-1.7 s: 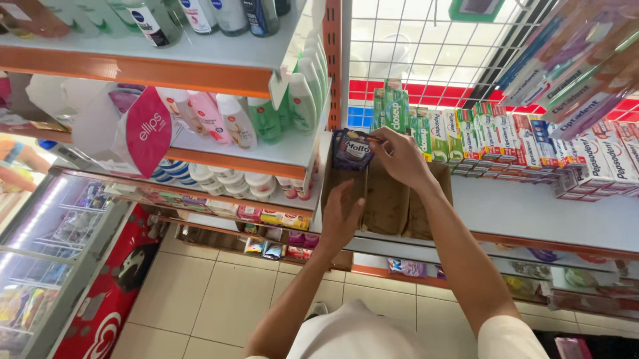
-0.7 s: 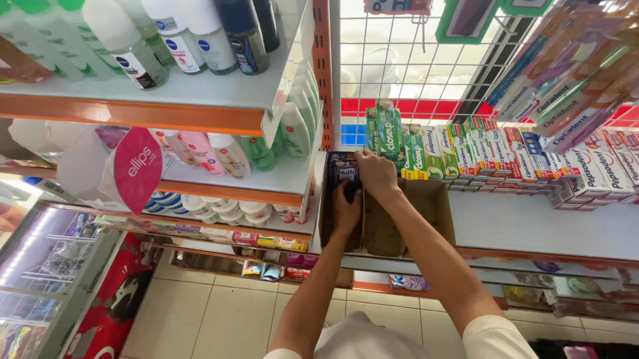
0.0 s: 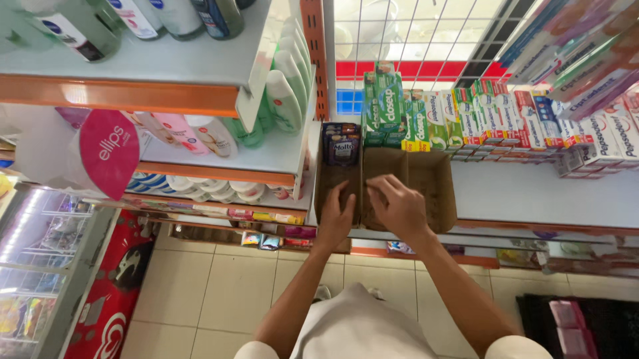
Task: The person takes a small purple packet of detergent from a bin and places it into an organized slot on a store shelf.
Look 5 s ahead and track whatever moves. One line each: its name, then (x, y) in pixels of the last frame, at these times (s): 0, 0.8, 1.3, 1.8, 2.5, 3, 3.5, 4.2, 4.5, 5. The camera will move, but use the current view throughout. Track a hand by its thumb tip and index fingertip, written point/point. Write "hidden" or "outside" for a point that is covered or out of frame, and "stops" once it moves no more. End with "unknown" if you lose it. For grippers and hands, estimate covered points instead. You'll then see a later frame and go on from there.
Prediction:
left hand: (353, 196)/(348, 182) (345, 245)/(351, 243) (353, 243)/(350, 237) (343, 290)/(347, 288) (325, 339)/(323, 332) (321, 358)/(318, 355) (384, 357)/(380, 351) outside outside outside
right hand: (368, 190)/(368, 185) (380, 294)/(378, 290) (385, 305)/(385, 302) (410, 329)/(413, 329) outside outside outside outside outside outside

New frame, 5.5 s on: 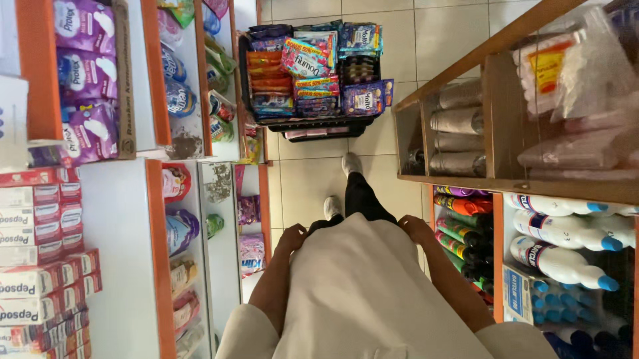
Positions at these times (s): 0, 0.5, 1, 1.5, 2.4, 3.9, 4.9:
purple Molto detergent packet: (363, 100) (363, 100) (363, 100) (358, 90) (350, 78) (345, 87) (303, 119)
left hand: (309, 232)/(305, 230) (340, 151)/(336, 147) (377, 114)/(364, 100) (347, 91)/(344, 77) (351, 84)/(340, 73) (349, 101)/(334, 80) (295, 117)/(290, 113)
right hand: (396, 222)/(400, 223) (397, 147)/(390, 144) (381, 111)/(380, 108) (366, 96)/(369, 96) (368, 89)/(363, 81) (347, 72)/(347, 70) (280, 87)/(292, 107)

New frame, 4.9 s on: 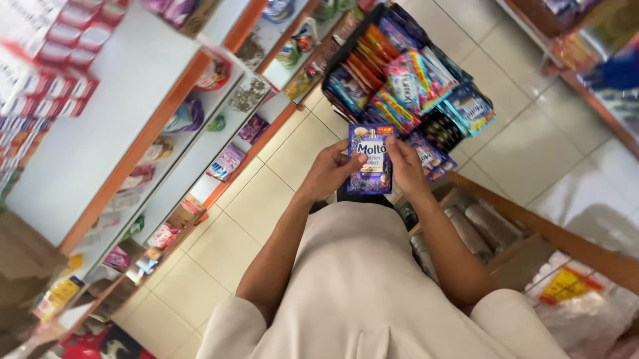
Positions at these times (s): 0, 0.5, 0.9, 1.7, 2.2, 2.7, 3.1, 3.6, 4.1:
purple Molto detergent packet: (370, 159) (269, 227) (226, 293) outside outside outside outside outside outside
left hand: (365, 159)/(365, 146) (255, 222)/(261, 209) (206, 295)/(209, 276) outside outside outside outside outside outside
right hand: (381, 135)/(372, 159) (257, 212)/(262, 228) (210, 282)/(223, 294) outside outside outside outside outside outside

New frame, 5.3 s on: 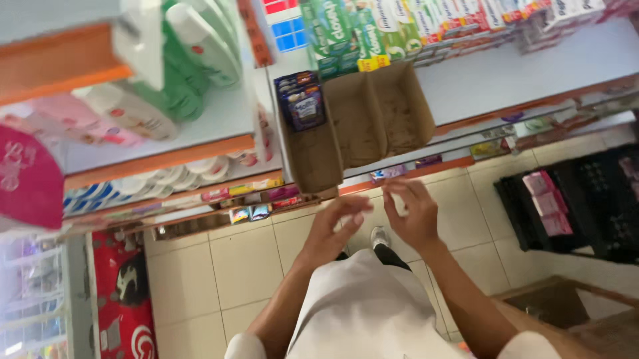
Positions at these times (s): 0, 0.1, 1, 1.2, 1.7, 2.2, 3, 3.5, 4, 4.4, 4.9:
black tiered cart of sachets: (589, 207) (589, 207) (589, 207) (589, 207) (589, 207) (589, 207) outside outside outside outside outside
left hand: (366, 216)/(368, 198) (377, 239)/(380, 226) (437, 260)/(430, 257) (469, 253)/(460, 250) (512, 233)/(499, 231) (629, 163)/(632, 149) outside outside outside outside outside
right hand: (385, 195)/(381, 189) (396, 227)/(395, 220) (496, 330)/(492, 330) outside/(501, 358) (486, 341)/(478, 332) (637, 287)/(631, 286) outside outside outside outside outside

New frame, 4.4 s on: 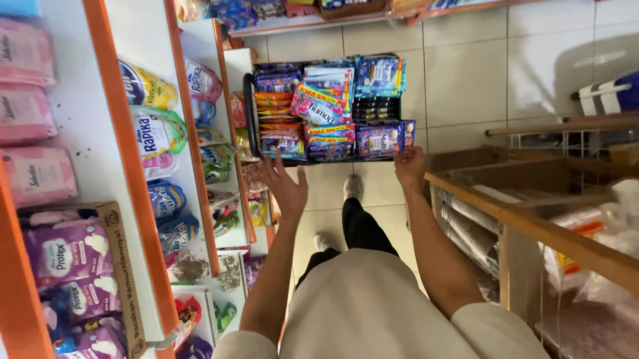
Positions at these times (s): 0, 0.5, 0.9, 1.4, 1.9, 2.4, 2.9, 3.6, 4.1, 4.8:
purple Molto detergent packet: (380, 141) (382, 136) (375, 131) (342, 127) (334, 135) (325, 150) (299, 215) (258, 354) outside outside
left hand: (301, 170)/(277, 150) (307, 185)/(295, 167) (330, 153)/(324, 133) (322, 141)/(321, 132) (319, 175)/(303, 123) (322, 204)/(291, 151) (309, 258)/(272, 224) outside outside outside
right hand: (396, 153)/(404, 148) (390, 143)/(394, 144) (397, 126)/(400, 126) (346, 154)/(351, 131) (343, 158)/(345, 132) (340, 184)/(337, 151) (315, 244)/(304, 218) outside outside outside

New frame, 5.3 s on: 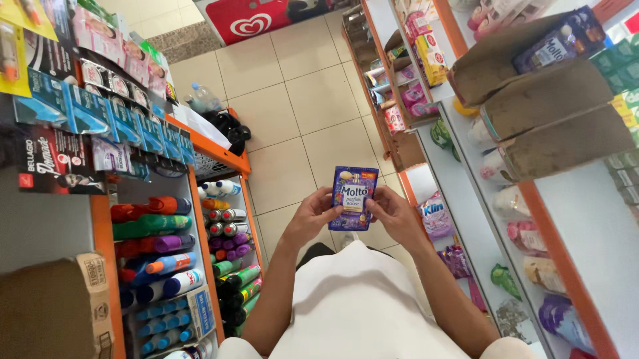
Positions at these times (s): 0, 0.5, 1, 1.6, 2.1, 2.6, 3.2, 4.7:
purple Molto detergent packet: (352, 198) (350, 173) (367, 139) (480, 119) (561, 76) (562, 91) (552, 99) (510, 115)
left hand: (347, 209)/(348, 190) (332, 150)/(336, 144) (344, 93)/(350, 85) (472, 56)/(478, 49) (525, 30)/outside (522, 79)/(549, 66) (520, 91)/(543, 68) (357, 132)/(358, 131)
right hand: (365, 202)/(365, 196) (358, 148)/(358, 146) (374, 89)/(377, 85) (503, 46)/(513, 38) (595, 20)/(604, 11) (599, 33)/(606, 27) (592, 51)/(607, 46) (345, 222)/(346, 227)

